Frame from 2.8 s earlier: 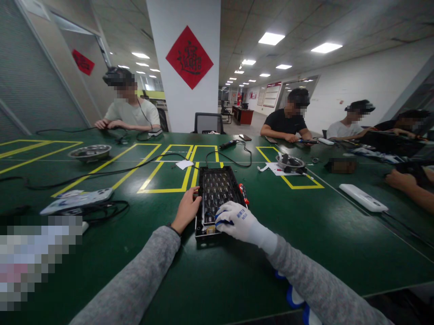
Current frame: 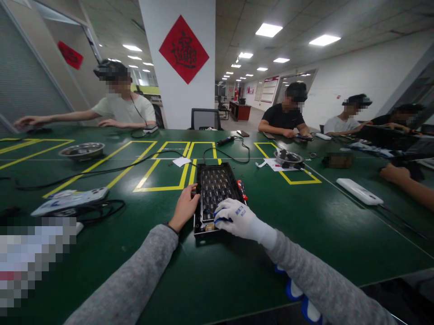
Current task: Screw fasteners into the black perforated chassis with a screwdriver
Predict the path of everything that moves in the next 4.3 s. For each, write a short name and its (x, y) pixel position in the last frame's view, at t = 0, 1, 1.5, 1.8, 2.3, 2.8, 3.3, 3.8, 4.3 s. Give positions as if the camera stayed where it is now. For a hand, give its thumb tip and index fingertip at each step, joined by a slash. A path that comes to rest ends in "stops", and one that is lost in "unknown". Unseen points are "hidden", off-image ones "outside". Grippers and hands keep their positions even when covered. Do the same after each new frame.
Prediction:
right hand: (217, 225)/(216, 221) (220, 215)/(216, 217) (222, 189)/(221, 183) (216, 197)/(218, 197) (219, 191)/(220, 186) (220, 195)/(222, 191) (206, 220)/(206, 217) (203, 223)/(205, 217) (204, 223)/(207, 219)

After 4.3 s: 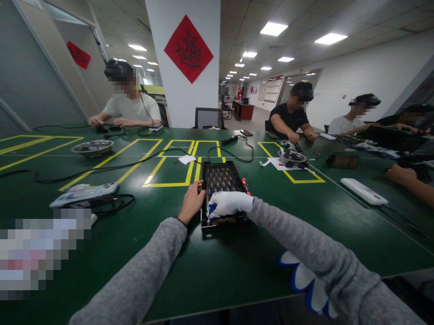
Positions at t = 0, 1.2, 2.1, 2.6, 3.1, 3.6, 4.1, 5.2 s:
red and black screwdriver: (247, 187) (247, 187) (247, 187) (247, 187) (247, 187) (247, 187) (250, 191) (239, 163)
left hand: (203, 191)/(204, 181) (203, 191)/(204, 182) (203, 190)/(204, 182) (203, 190)/(204, 182) (203, 190)/(204, 182) (203, 191)/(204, 182) (204, 192)/(204, 181) (220, 205)/(221, 207)
right hand: (211, 217)/(213, 213) (211, 218)/(213, 215) (211, 217)/(215, 215) (211, 218)/(213, 215) (210, 219)/(213, 211) (226, 178)/(231, 179) (245, 188)/(252, 195) (230, 178)/(224, 173)

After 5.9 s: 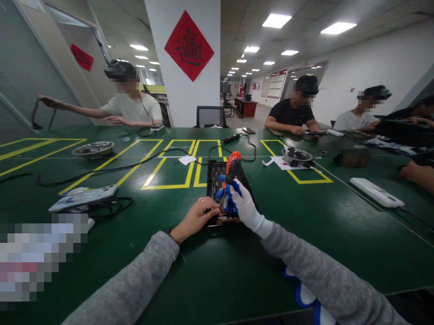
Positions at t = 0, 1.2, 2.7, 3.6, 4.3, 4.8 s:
red and black screwdriver: (231, 172) (231, 177) (237, 179) (234, 175) (238, 178) (237, 177)

